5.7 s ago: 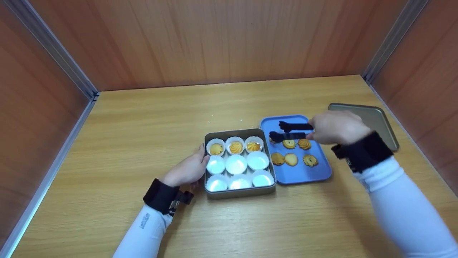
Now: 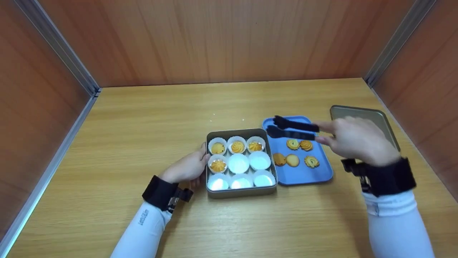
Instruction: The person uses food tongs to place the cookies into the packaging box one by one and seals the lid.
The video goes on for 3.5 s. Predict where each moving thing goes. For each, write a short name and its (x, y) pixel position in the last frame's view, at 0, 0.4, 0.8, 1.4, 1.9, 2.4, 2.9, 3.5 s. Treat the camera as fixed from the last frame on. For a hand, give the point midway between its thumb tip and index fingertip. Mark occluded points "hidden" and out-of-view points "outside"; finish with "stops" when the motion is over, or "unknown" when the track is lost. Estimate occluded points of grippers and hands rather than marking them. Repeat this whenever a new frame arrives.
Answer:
black food tongs: hidden (316, 138) (321, 138) (316, 142) (314, 144) (314, 143) (313, 139) (303, 134)
pale ring cookie: (293, 144) (293, 144) (293, 144) (293, 144) hidden hidden hidden (275, 126)

